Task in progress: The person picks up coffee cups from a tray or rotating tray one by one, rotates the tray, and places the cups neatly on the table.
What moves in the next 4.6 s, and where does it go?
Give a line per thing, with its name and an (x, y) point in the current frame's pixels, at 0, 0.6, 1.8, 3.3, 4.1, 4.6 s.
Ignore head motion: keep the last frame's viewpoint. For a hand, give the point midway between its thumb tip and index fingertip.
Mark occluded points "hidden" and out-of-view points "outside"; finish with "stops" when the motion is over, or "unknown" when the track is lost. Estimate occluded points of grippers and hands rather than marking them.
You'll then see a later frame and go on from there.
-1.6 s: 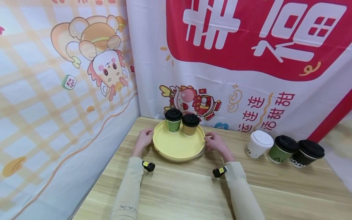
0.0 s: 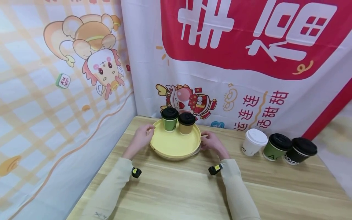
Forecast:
left hand: (152, 128) (163, 144) (158, 153) unknown

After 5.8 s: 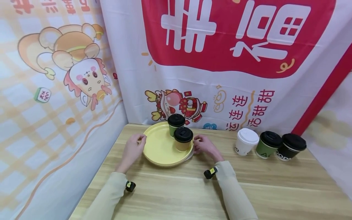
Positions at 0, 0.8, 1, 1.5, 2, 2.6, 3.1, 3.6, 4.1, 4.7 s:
right hand: (191, 141) (190, 141) (191, 141) (193, 138) (192, 135) (184, 131) (180, 132) (176, 134) (176, 135) (182, 130)

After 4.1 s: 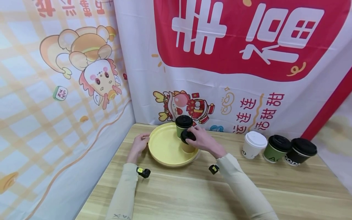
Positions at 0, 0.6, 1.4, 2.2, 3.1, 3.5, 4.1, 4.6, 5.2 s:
brown cup with black lid: (189, 141) (192, 139) (214, 134) (225, 139) (227, 142) stops
right hand: (184, 135) (190, 131) (217, 125) (224, 131) (226, 134) (226, 132) (218, 126) (209, 131) (201, 141)

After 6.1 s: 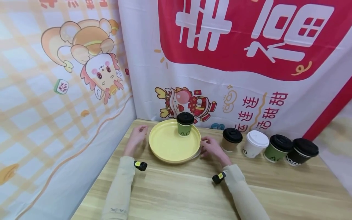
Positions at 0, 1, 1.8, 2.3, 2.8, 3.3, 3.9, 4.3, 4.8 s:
left hand: (145, 126) (163, 147) (172, 161) (169, 160) (163, 159) (173, 156) (177, 159) (173, 159) (167, 158)

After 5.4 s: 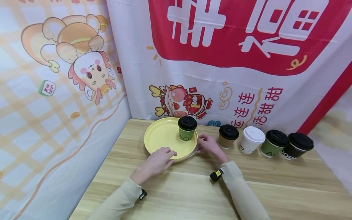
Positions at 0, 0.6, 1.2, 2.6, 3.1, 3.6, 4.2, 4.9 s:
left hand: (173, 158) (173, 159) (166, 158) (175, 158) (169, 158) unknown

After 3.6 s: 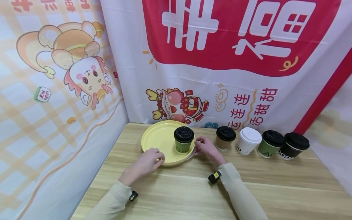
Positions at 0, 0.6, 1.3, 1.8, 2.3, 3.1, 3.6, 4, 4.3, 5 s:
right hand: (191, 142) (192, 142) (192, 142) (192, 142) (191, 142) (196, 131) (184, 128) (177, 131) (176, 132) (178, 127)

